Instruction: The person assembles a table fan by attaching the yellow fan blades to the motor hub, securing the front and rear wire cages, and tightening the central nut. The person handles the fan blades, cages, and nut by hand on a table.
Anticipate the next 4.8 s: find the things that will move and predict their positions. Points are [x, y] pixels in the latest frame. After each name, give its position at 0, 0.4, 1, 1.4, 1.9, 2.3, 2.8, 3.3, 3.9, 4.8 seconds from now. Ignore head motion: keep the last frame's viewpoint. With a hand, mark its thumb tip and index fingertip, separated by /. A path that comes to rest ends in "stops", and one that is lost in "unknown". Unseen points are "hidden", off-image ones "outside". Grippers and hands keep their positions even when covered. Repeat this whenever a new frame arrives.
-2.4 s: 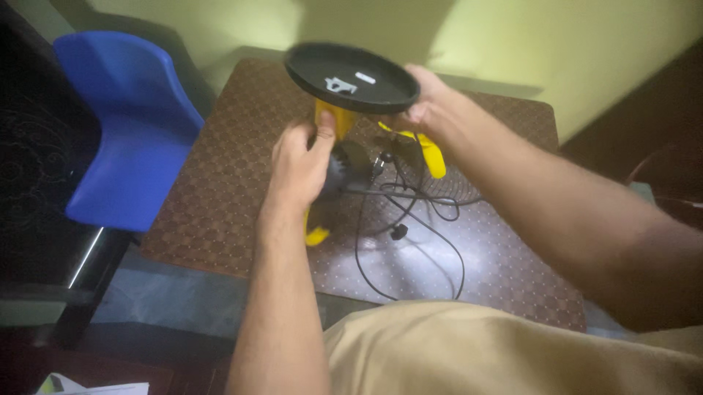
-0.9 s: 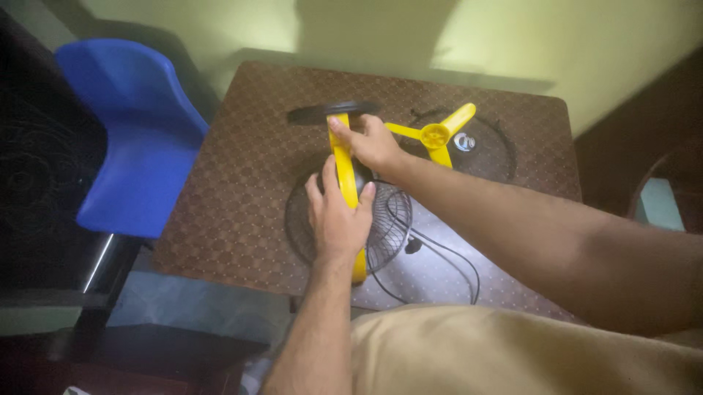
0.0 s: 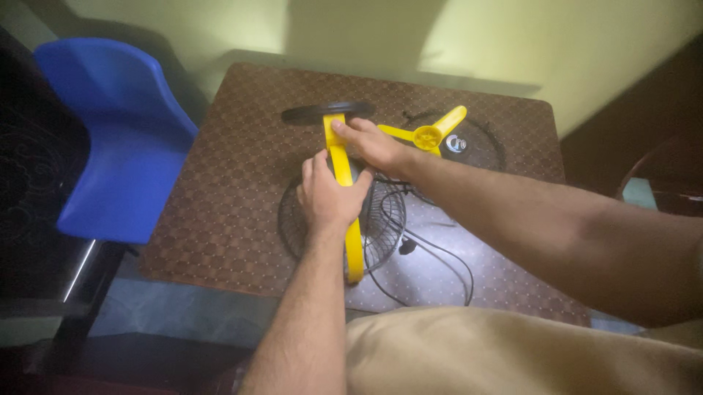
table fan body with rear cage and yellow stand: [342, 200] [345, 201] [344, 200] [341, 192] [347, 193] [346, 192] [346, 200] [344, 200] [347, 198] [356, 196]
left hand: [371, 173]/[328, 150] [369, 175]/[330, 153] [358, 164]/[328, 151] [331, 132]/[314, 139] [340, 128]/[329, 130] [343, 131]/[334, 121] [331, 130]/[336, 141] [341, 127]/[340, 135] [346, 141]/[335, 136] [352, 184]/[328, 128]
right hand: [335, 124]/[332, 132] [337, 137]/[350, 139] [330, 134]/[332, 143] [336, 134]/[326, 143] [345, 137]/[337, 141] [348, 138]/[340, 137] [340, 139]/[331, 156] [339, 143]/[337, 167] [339, 163]/[338, 171] [362, 217]/[375, 157]

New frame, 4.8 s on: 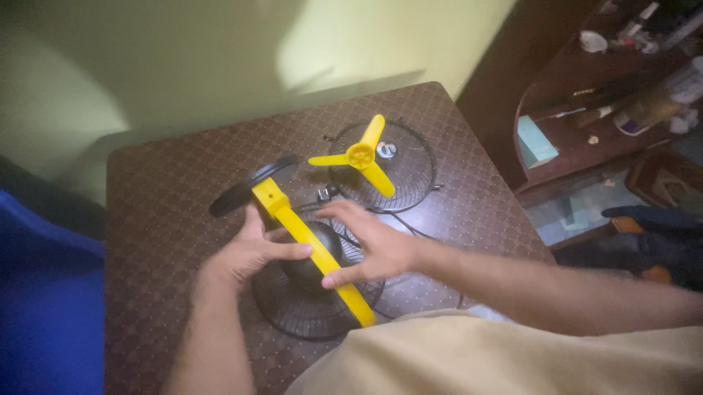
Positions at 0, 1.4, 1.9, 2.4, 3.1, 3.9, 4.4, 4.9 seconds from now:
table fan body with rear cage and yellow stand: [312, 255] [321, 239] [319, 236] [321, 230] [315, 233] [302, 239] [294, 239] [289, 243]
left hand: [304, 249]/[254, 194] [333, 254]/[283, 186] [332, 257]/[274, 177] [333, 248]/[281, 175] [336, 223]/[284, 166] [317, 217]/[277, 192] [318, 221]/[272, 202] [310, 229]/[262, 205]
right hand: [330, 284]/[318, 216] [352, 256]/[351, 282] [343, 243]/[347, 272] [345, 235]/[345, 266] [320, 220]/[286, 177] [282, 158]/[326, 104] [281, 169]/[280, 176] [271, 173]/[268, 175]

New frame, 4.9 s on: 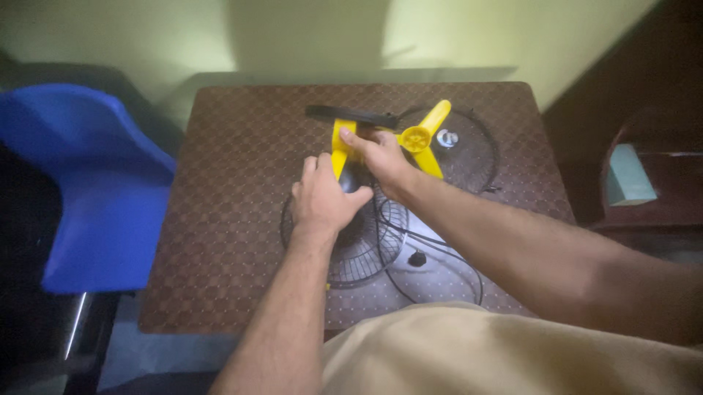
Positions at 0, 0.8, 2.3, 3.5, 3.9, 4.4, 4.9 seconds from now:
table fan body with rear cage and yellow stand: [345, 203] [347, 196] [346, 186] [333, 190] [308, 160] [301, 195] [306, 178]
left hand: [368, 195]/[329, 161] [364, 191]/[309, 154] [347, 176]/[352, 195] [361, 84]/[330, 86] [173, 201]/[205, 191] [260, 241]/[270, 235] [294, 231]/[301, 225]
right hand: [344, 133]/[340, 135] [344, 145]/[345, 133] [342, 137]/[360, 129] [348, 147]/[360, 132] [340, 109]/[339, 144] [325, 143]/[315, 170] [376, 128]/[361, 143]

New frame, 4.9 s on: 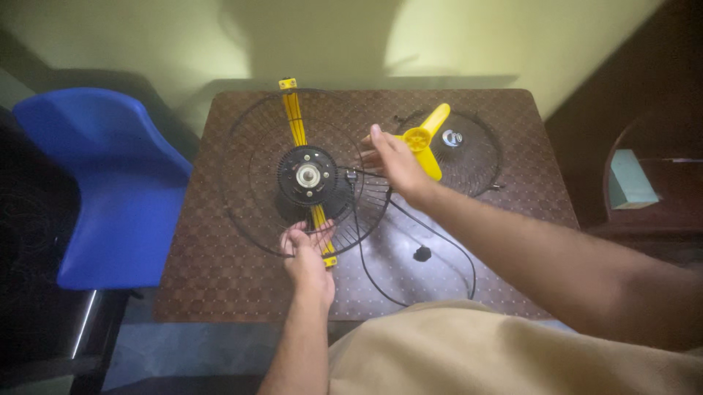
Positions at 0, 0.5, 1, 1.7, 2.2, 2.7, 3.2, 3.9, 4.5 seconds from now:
table fan body with rear cage and yellow stand: [308, 177] [310, 173] [347, 158] [347, 158] [340, 160] [338, 162] stops
small black plastic nut: [422, 253] [422, 253] [422, 253] [422, 253] [422, 253] [407, 250] [421, 238] [434, 214] hidden
left hand: [295, 229]/[303, 223] [311, 219]/[317, 221] [318, 202]/[305, 204] [332, 167]/[297, 101] [341, 163]/[298, 96] [345, 164]/[341, 156] [336, 169]/[334, 161] [337, 171]/[335, 156] [347, 171]/[328, 165]
right hand: [376, 128]/[361, 143] [374, 158]/[387, 134] [410, 148]/[412, 139] [385, 164]/[427, 114] [414, 158]/[431, 141] [407, 261]/[399, 247] [412, 234]/[404, 223] [442, 196]/[437, 200] [406, 233]/[408, 218]

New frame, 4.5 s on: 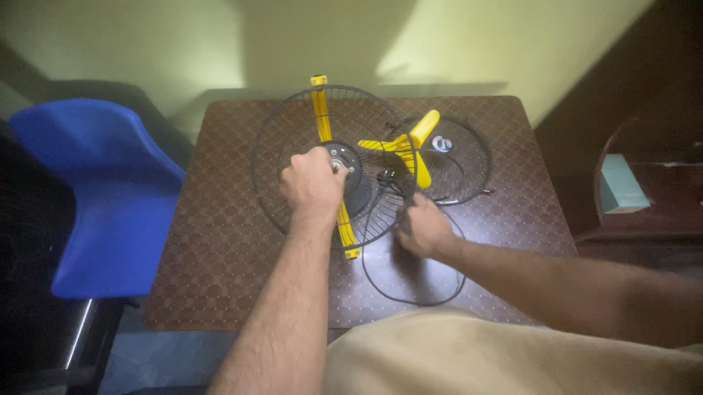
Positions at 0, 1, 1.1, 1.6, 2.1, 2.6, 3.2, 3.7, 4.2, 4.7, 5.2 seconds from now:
yellow three-blade fan propeller: [405, 146] [405, 146] [371, 152] [376, 143] [460, 143] [440, 253] [432, 259] stops
left hand: [346, 173]/[327, 167] [338, 178]/[327, 163] [331, 176]/[324, 162] [275, 184]/[251, 180] [263, 191]/[281, 191] [263, 196]/[286, 194] [364, 227]/[322, 213] [363, 254]/[351, 246] [376, 249]/[368, 237] [273, 123]/[256, 127] [258, 128]/[281, 145]
right hand: [404, 234]/[406, 220] [409, 164]/[418, 145] [405, 171]/[398, 151] [395, 166]/[391, 157] [496, 95]/[494, 94] [449, 207]/[438, 206] [364, 74]/[370, 91] [371, 85]/[375, 108] [374, 88]/[370, 101] [390, 116]/[367, 151] [403, 102]/[378, 144]

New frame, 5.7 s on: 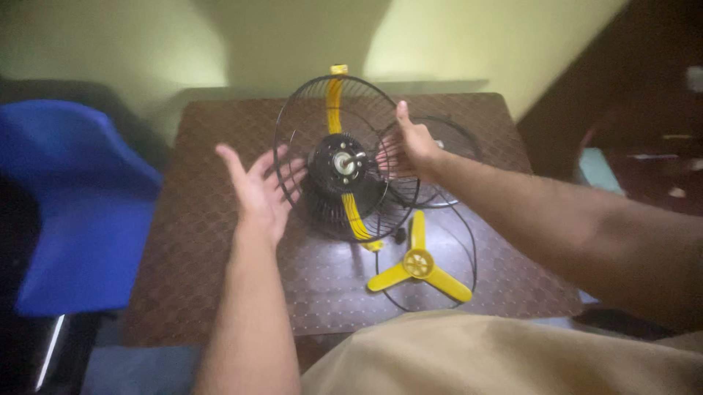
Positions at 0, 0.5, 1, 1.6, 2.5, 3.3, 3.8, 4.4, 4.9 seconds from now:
table fan body with rear cage and yellow stand: [342, 163] [368, 195] [379, 199] [361, 199] [362, 175] [355, 178] [347, 186] [331, 165] [328, 174]
left hand: [232, 147]/[285, 150] [311, 201]/[354, 202] [319, 202]/[347, 208] [319, 203]/[346, 203] [292, 202]/[307, 199] [271, 177]/[265, 184] [241, 187]/[244, 191] [277, 161]/[305, 159] [272, 182]/[308, 166]
right hand: [403, 102]/[383, 148] [417, 128]/[398, 175] [429, 128]/[410, 173] [410, 114]/[400, 159] [420, 105]/[420, 142] [429, 128]/[415, 165] [425, 134]/[393, 172] [436, 106]/[382, 147] [418, 104]/[375, 150]

